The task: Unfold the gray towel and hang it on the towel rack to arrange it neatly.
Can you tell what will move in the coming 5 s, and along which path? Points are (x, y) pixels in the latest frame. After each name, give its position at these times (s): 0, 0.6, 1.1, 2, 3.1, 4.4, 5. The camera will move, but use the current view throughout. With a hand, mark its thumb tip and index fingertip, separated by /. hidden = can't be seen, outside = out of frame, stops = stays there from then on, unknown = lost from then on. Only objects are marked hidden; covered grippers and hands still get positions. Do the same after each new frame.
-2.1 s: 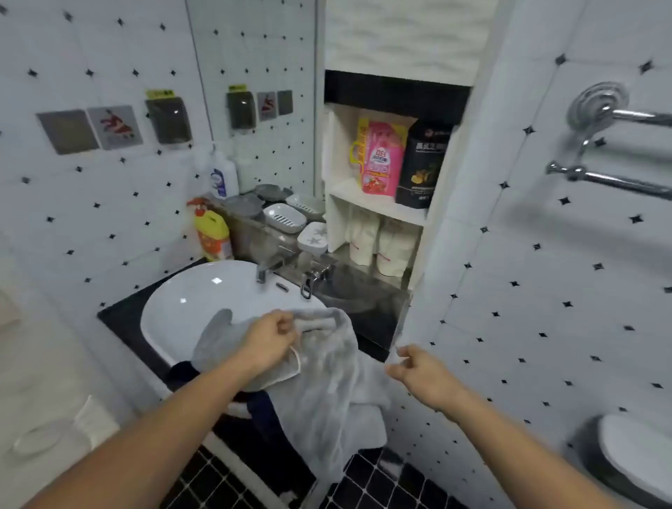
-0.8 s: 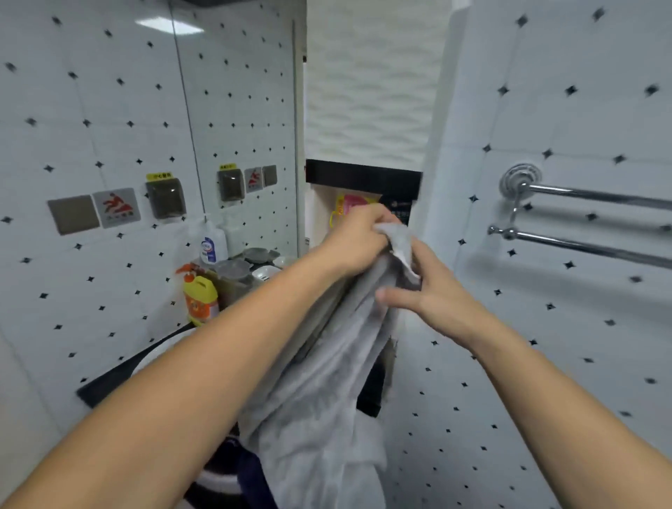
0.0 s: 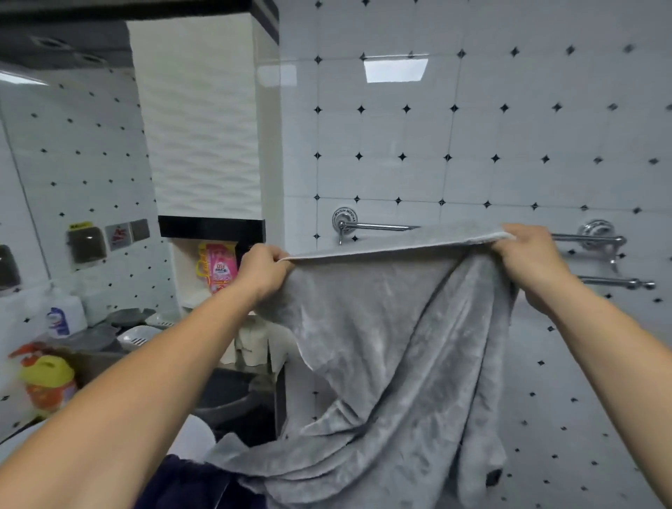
gray towel: (404, 367) (430, 385) (408, 407) (409, 410) (399, 410) (357, 411) (366, 414)
left hand: (290, 261)/(293, 268) (322, 178)/(306, 189) (320, 227)/(307, 225) (402, 286)/(406, 264) (409, 307)/(408, 293) (329, 264)/(338, 261) (313, 284)/(321, 283)
right hand: (492, 243)/(484, 249) (569, 323)/(583, 325) (586, 331)/(597, 339) (421, 311)/(417, 279) (403, 284)/(423, 293) (427, 433)/(423, 446) (495, 365)/(501, 372)

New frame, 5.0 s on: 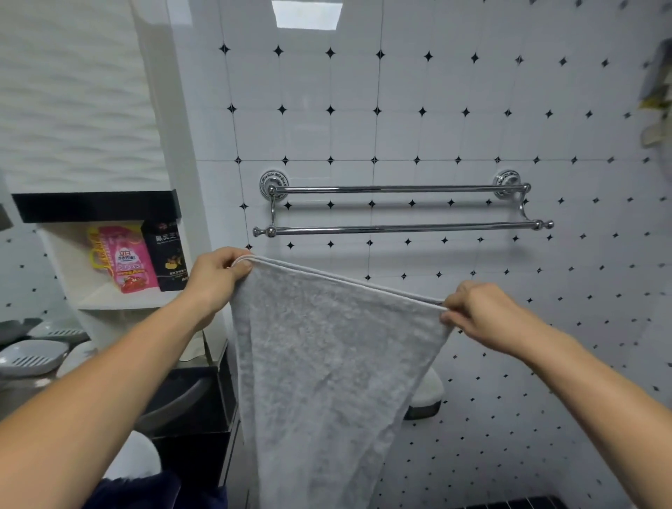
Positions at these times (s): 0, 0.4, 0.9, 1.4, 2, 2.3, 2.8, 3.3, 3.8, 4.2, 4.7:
gray towel: (326, 388) (340, 383) (359, 385) (339, 397) (346, 379) (360, 379) (354, 375) (351, 345) (369, 315) (371, 273) (377, 242)
left hand: (248, 261)/(257, 259) (255, 275)/(257, 267) (254, 260)/(256, 261) (231, 277)/(233, 282) (244, 260)/(248, 269) (253, 254)/(255, 265) (254, 247)/(257, 254) (265, 258)/(266, 259) (296, 255)/(295, 255) (303, 214)/(298, 208) (305, 181)/(294, 174)
right hand: (441, 315)/(446, 321) (455, 299)/(456, 283) (458, 248)/(464, 252) (436, 281)/(437, 284) (456, 250)/(458, 252) (452, 252)/(461, 255) (463, 239)/(467, 240) (467, 255)/(461, 251) (448, 249)/(451, 246) (434, 205)/(442, 200) (453, 188)/(448, 175)

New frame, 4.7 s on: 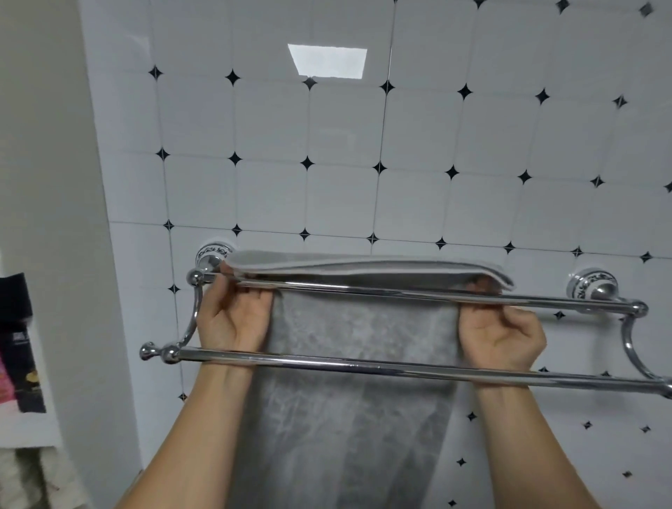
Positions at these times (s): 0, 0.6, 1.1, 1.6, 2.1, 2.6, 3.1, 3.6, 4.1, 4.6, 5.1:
gray towel: (352, 399) (353, 398) (356, 398) (358, 396) (344, 406) (327, 421) (337, 419) (330, 430) (331, 418) (335, 433) (323, 449)
left hand: (230, 276)/(226, 257) (263, 274)/(233, 263) (255, 274)/(245, 259) (251, 280)/(245, 299) (244, 341)/(232, 352) (223, 422)/(198, 450) outside (234, 397)/(235, 378) (217, 421)/(216, 433) (226, 462)/(226, 470) (214, 285)/(196, 305)
right hand: (504, 306)/(493, 275) (478, 286)/(498, 278) (488, 290)/(473, 320) (489, 298)/(476, 322) (489, 355)/(496, 380) (448, 464)/(449, 484) outside (457, 369)/(453, 369) (449, 439)/(452, 454) (450, 478)/(476, 505) (463, 316)/(478, 331)

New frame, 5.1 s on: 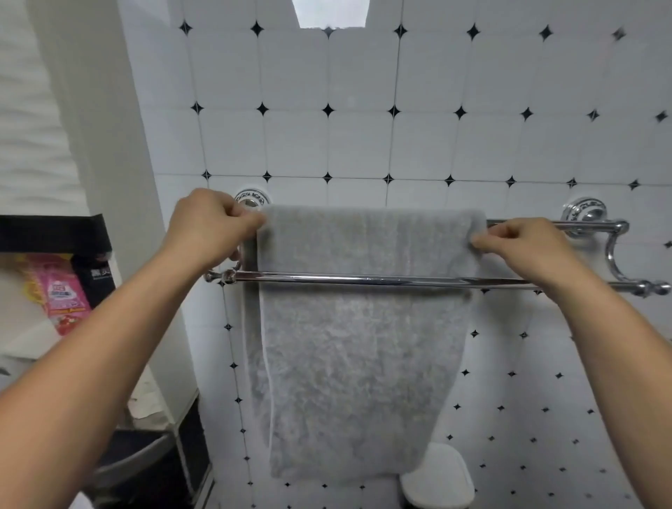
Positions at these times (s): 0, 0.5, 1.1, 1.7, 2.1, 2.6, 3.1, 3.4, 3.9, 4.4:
gray towel: (359, 338) (376, 330) (383, 337) (403, 327) (389, 337) (393, 332) (392, 327) (389, 331) (404, 334) (397, 334)
left hand: (263, 214)/(250, 232) (280, 228)/(261, 239) (265, 209)/(253, 215) (276, 197)/(262, 201) (280, 210)/(260, 206) (281, 229)/(267, 227) (277, 195)/(268, 207) (275, 212)/(264, 204) (292, 206)/(290, 207) (298, 243)/(277, 222)
right hand: (469, 234)/(482, 248) (474, 229)/(462, 228) (477, 215)/(479, 215) (503, 211)/(514, 207) (497, 213)/(524, 209) (511, 220)/(531, 225) (513, 191)/(523, 204) (518, 223)/(530, 220) (529, 220)/(545, 221) (522, 240)/(532, 246)

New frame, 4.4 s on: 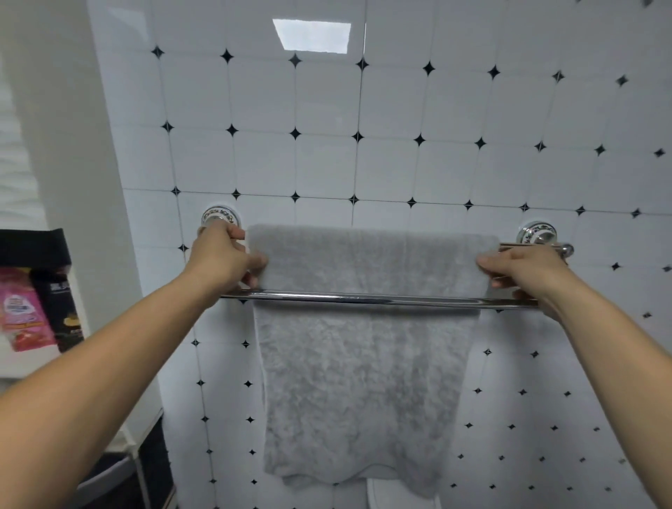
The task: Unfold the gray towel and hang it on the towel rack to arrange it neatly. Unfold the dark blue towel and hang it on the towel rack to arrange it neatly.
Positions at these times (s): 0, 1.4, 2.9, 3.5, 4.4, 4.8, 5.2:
dark blue towel: hidden outside outside outside outside outside (211, 484)
left hand: (263, 261)/(243, 240) outside outside outside (193, 406)/(211, 329) (243, 248)/(262, 234) (226, 173)/(227, 175)
right hand: (476, 261)/(484, 268) outside outside outside (231, 317)/(223, 323) (247, 337)/(264, 304) (285, 464)/(301, 465)

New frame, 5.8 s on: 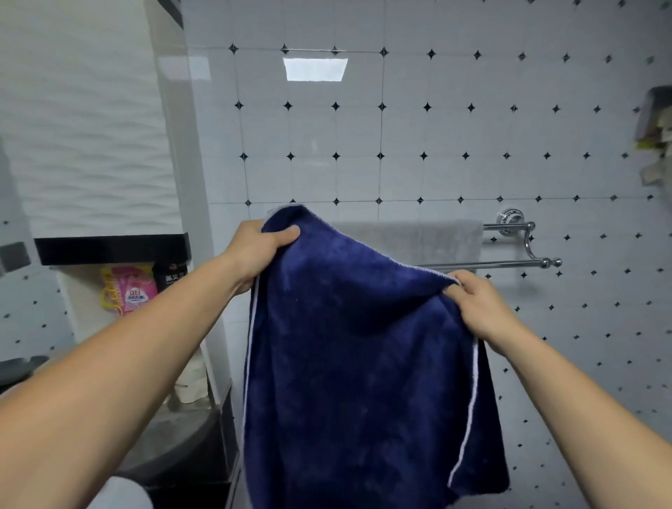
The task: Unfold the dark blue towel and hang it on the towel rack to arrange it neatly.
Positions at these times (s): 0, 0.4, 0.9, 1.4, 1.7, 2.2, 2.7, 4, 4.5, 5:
dark blue towel: (362, 373) (337, 380) (334, 373) (342, 399) (367, 442) (385, 424) (364, 429) (319, 405) (349, 411) (369, 406)
left hand: (298, 232)/(296, 235) (288, 214)/(288, 221) (267, 186)/(267, 191) (246, 209)/(238, 214) (297, 295)/(296, 291) (346, 313)/(353, 316) (345, 302)/(362, 312) (242, 290)/(251, 291) (261, 322)/(262, 314) (266, 277)/(264, 269)
right hand: (446, 289)/(437, 291) (448, 331)/(455, 333) (491, 391)/(497, 396) (511, 399)/(519, 404) (440, 348)/(423, 328) (358, 304)/(381, 310) (351, 291)/(365, 313) (429, 336)/(439, 330) (455, 335)/(470, 332) (482, 275)/(485, 265)

